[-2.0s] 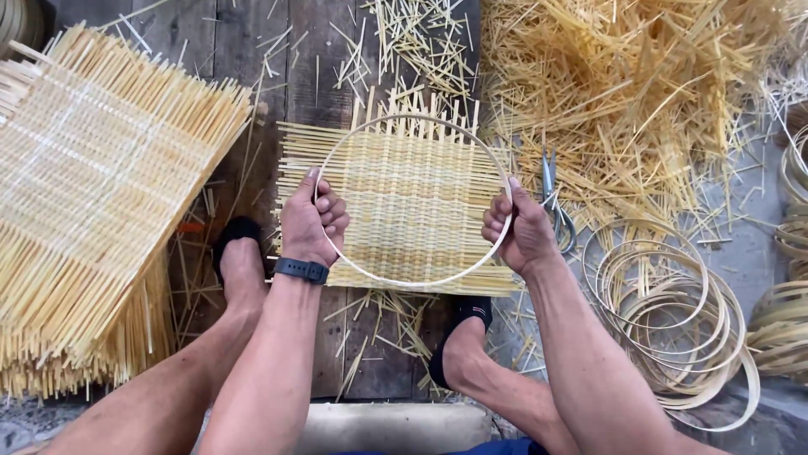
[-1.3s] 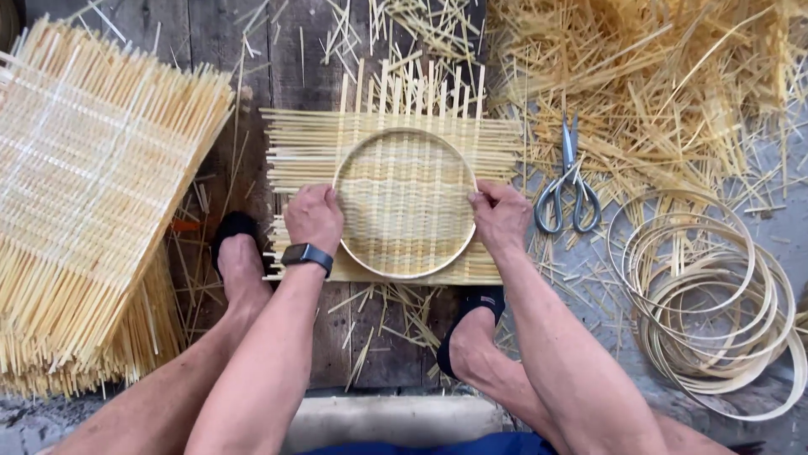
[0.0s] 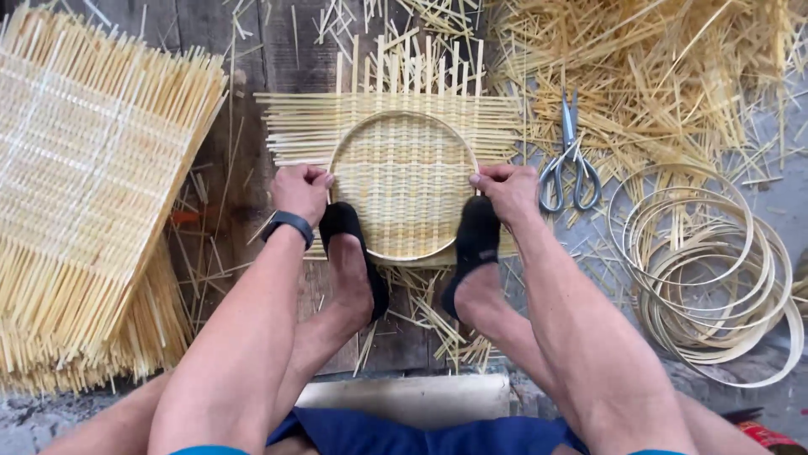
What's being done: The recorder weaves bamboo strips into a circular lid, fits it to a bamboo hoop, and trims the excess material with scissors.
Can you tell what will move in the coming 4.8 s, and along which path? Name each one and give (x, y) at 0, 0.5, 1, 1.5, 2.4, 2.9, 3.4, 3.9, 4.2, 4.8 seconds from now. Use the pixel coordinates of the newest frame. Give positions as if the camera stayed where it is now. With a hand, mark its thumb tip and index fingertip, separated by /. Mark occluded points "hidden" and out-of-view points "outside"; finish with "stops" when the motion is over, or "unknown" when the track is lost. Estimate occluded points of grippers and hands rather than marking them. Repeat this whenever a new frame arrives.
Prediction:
thin bamboo hoop: (403, 186) (405, 182) (407, 171) (400, 195) (394, 196) (418, 175) (410, 184) (419, 177) (420, 173) (423, 180)
woven bamboo mat: (401, 181) (399, 164) (401, 140) (402, 167) (399, 183) (445, 172) (440, 168) (445, 160) stops
metal scissors: (569, 155) (569, 155) (569, 155) (569, 155) (569, 155) (550, 158) (532, 192) (492, 231) (496, 204) (472, 166)
left hand: (330, 175)/(323, 175) (399, 116)/(400, 100) (402, 111)/(406, 110) (402, 112)/(386, 132) (361, 109)/(345, 135) (412, 242)/(424, 231) (422, 235)/(441, 169) (458, 196)/(435, 143) (462, 196)/(431, 147) (458, 207)/(438, 155)
right hand: (473, 179)/(479, 170) (374, 264)/(374, 200) (423, 131)/(419, 98) (440, 119)/(445, 124) (475, 122)/(475, 131) (549, 207)/(563, 201) (525, 227)/(526, 218) (491, 241)/(520, 234) (509, 213)/(524, 214) (495, 172)/(521, 156)

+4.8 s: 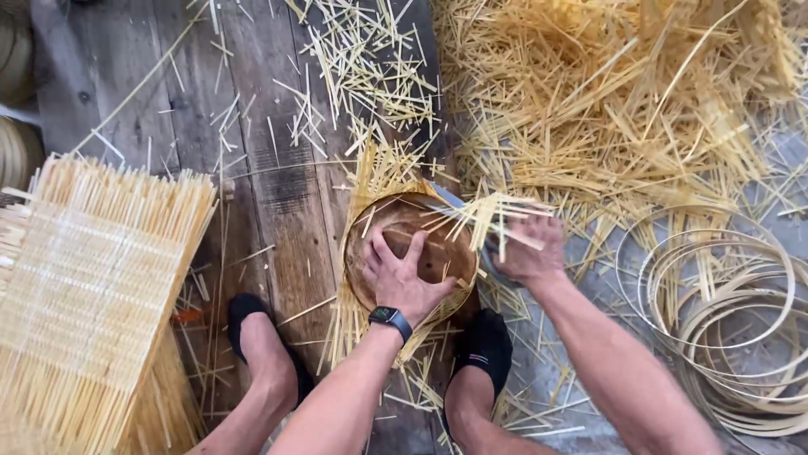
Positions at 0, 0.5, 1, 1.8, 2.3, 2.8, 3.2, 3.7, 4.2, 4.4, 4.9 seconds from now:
thin bamboo hoop: (412, 259) (407, 268) (411, 262) (410, 272) (408, 274) (407, 273) (405, 278) (411, 270) (403, 274) stops
woven bamboo mat: (407, 258) (402, 268) (404, 261) (404, 268) (404, 270) (405, 269) (404, 274) (411, 268) (403, 274) stops
round wooden mold: (412, 258) (407, 268) (411, 262) (410, 272) (409, 272) (408, 273) (405, 278) (411, 271) (403, 275) stops
metal scissors: (477, 227) (492, 232) (506, 228) (485, 230) (493, 229) (490, 231) (483, 232) (487, 227) (487, 232) (484, 234) (467, 231)
left hand: (452, 281)/(423, 233) (431, 311)/(432, 255) (436, 288)/(401, 220) (419, 313)/(432, 238) (404, 306)/(416, 239) (442, 309)/(406, 226) (437, 304)/(443, 277) (439, 277)/(370, 240) (436, 295)/(389, 229) (429, 300)/(401, 230) (412, 313)/(431, 247)
right hand: (495, 235)/(521, 215) (508, 239)/(527, 237) (529, 236)/(538, 230) (528, 235)/(528, 236) (527, 234)/(531, 230) (515, 235)/(525, 230) (513, 232)/(522, 230) (501, 229)/(522, 233) (517, 237)/(526, 236) (498, 252)/(529, 235) (497, 237)/(508, 223)

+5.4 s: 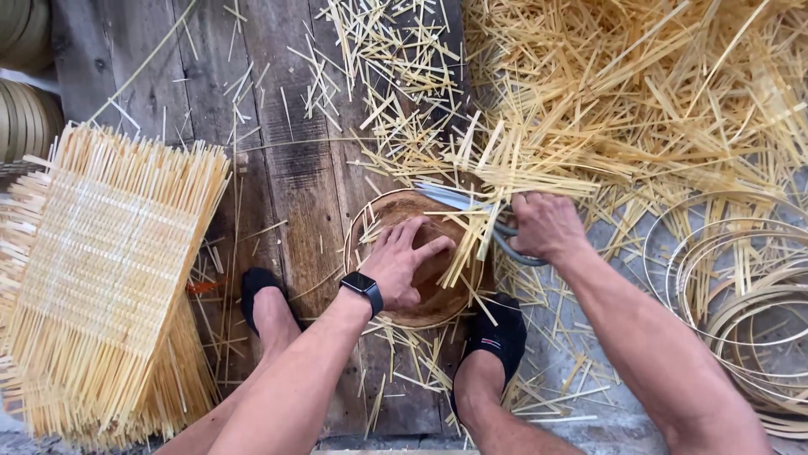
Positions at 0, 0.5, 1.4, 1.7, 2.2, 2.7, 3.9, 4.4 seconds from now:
thin bamboo hoop: (414, 259) (428, 265) (429, 266) (429, 268) (435, 250) (430, 238) (374, 262) (281, 83)
woven bamboo mat: (414, 259) (428, 265) (429, 266) (429, 268) (435, 250) (430, 238) (374, 262) (281, 83)
round wooden mold: (415, 259) (429, 265) (429, 266) (429, 268) (435, 250) (430, 238) (469, 275) (514, 274)
metal scissors: (486, 212) (594, 229) stops
left hand: (408, 293)/(448, 240) (409, 229)/(383, 212) (375, 212)/(367, 218) (369, 241)/(366, 246) (386, 278)/(391, 277) (414, 294)/(415, 290) (295, 256)/(320, 251) (304, 167)/(320, 159)
right hand: (509, 228)/(528, 221) (581, 270)/(631, 243) (491, 263)/(508, 256) (490, 267)/(498, 274) (489, 272)/(486, 284) (483, 270)/(479, 274) (480, 301)/(486, 269) (530, 306)/(532, 277)

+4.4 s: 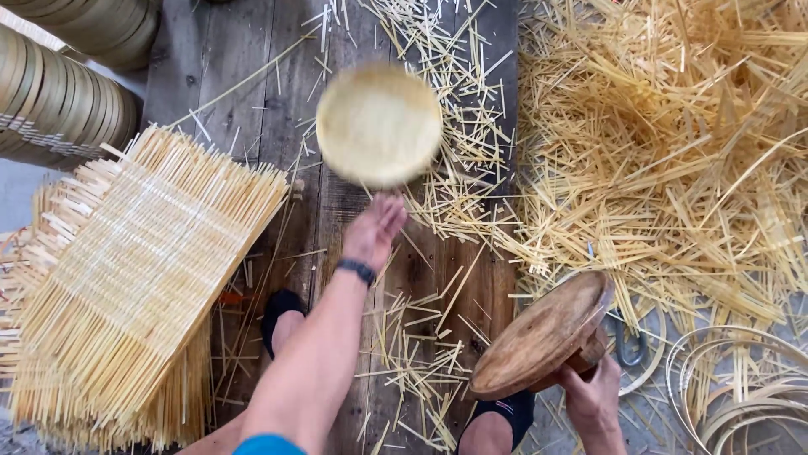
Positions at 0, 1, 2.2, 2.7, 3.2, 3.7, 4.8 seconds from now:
round wooden mold: (543, 335) (439, 291) hidden hidden hidden hidden hidden
thin bamboo hoop: (606, 339) (606, 339) (606, 339) (606, 339) (681, 296) (566, 176) (449, 291)
woven bamboo mat: (149, 253) (155, 248) (437, 280) (445, 270) stops
left hand: (376, 196)/(388, 194) (233, 275)/(203, 250) (414, 310)/(381, 270) (431, 346)/(465, 293) (444, 353)/(472, 286) (413, 204)/(447, 202) (375, 249)/(378, 267)
right hand: (557, 367)/(558, 342) (496, 335)/(483, 339) (487, 319)/(512, 296) (516, 309)/(537, 292) (648, 357)/(653, 349) (686, 299)/(663, 278) (544, 237)/(545, 268)

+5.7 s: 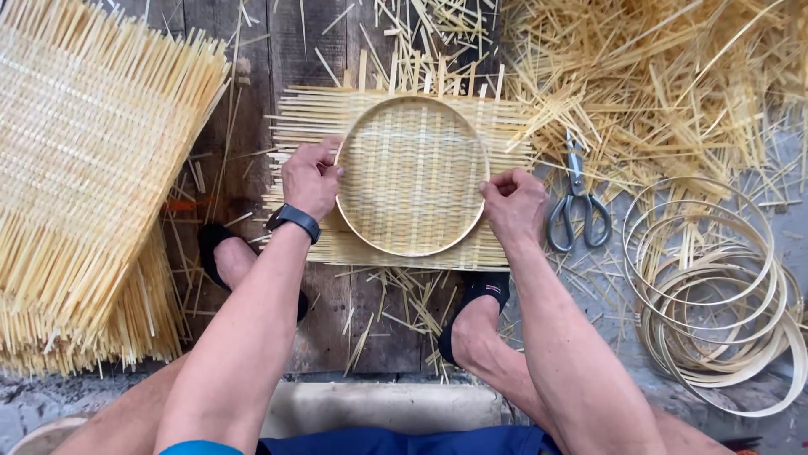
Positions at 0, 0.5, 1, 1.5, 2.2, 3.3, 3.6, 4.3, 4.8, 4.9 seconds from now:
metal scissors: (577, 196) (577, 196) (577, 196) (577, 196) (577, 196) (577, 196) (577, 196) (577, 196) (556, 207) (555, 213)
thin bamboo hoop: (412, 176) (413, 179) (418, 183) (410, 193) (424, 174) (420, 203) (417, 204) (431, 109) (410, 160) (409, 162)
woven bamboo mat: (407, 177) (407, 177) (407, 177) (407, 177) (421, 168) (419, 204) (416, 205) (423, 97) (401, 159) (400, 161)
left hand: (338, 168)/(335, 136) (340, 169)/(340, 152) (347, 165)/(341, 153) (345, 175)/(336, 166) (426, 105)/(426, 98) (413, 100)/(406, 118) (372, 125)/(365, 154) (414, 137)/(385, 98) (415, 209)/(427, 125) (419, 211)/(435, 126)
right hand: (485, 185)/(492, 186) (487, 184)/(492, 178) (494, 192)/(497, 186) (480, 193)/(489, 182) (377, 232)/(378, 194) (478, 142)/(472, 165) (476, 144)/(470, 171) (598, 185)/(606, 209) (551, 243)/(577, 227) (549, 247)/(565, 238)

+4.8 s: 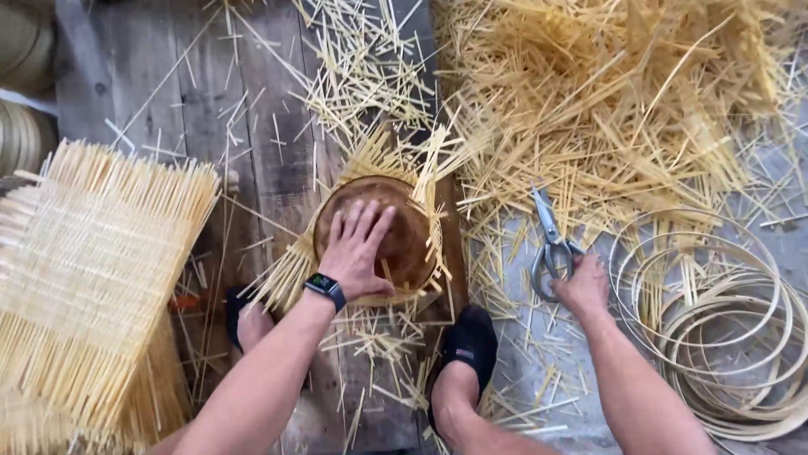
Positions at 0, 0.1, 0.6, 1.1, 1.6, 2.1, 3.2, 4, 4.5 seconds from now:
round wooden mold: (375, 236) (375, 236) (382, 232) (392, 254) (392, 250) (390, 255) (386, 254) (387, 263) (387, 269)
metal scissors: (553, 246) (554, 253) (517, 302) (479, 263) (489, 267) (465, 236) (487, 235) (479, 237) (456, 235)
thin bamboo hoop: (375, 238) (375, 239) (382, 233) (392, 256) (392, 251) (390, 256) (386, 255) (387, 264) (387, 270)
woven bamboo mat: (372, 235) (372, 236) (380, 231) (388, 253) (389, 250) (387, 255) (381, 253) (381, 259) (381, 263)
left hand: (392, 278)/(384, 205) (395, 280)/(394, 203) (415, 256)/(385, 195) (426, 258)/(388, 208) (425, 259)/(387, 209) (421, 261)/(385, 209) (432, 267)/(387, 224) (407, 305)/(412, 252) (420, 284)/(368, 224)
right hand: (554, 285)/(580, 264) (553, 289)/(570, 277) (503, 323)/(528, 313) (474, 280)/(508, 270) (481, 283)/(520, 276) (469, 246)/(500, 236) (481, 251)/(517, 241) (499, 243)/(512, 234) (487, 239)/(499, 231)

